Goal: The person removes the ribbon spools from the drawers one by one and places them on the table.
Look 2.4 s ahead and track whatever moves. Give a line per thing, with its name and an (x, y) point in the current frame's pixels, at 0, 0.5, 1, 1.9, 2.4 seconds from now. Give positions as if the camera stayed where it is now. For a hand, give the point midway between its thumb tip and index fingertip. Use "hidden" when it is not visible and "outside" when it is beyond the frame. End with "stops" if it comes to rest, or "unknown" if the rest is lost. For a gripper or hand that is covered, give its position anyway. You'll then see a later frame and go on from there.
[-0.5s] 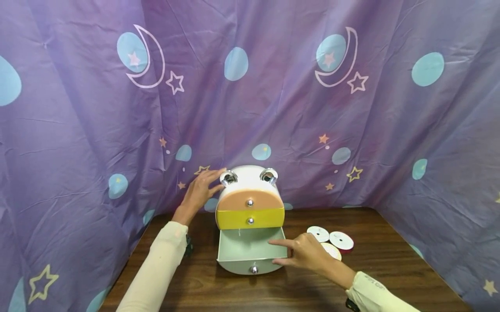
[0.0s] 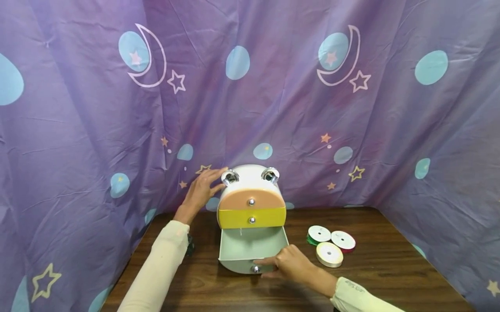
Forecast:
pale green drawer with silver knob: (254, 253) (254, 253) (253, 252) (251, 242) (251, 238)
right hand: (265, 267) (264, 268) (262, 266) (260, 249) (258, 240)

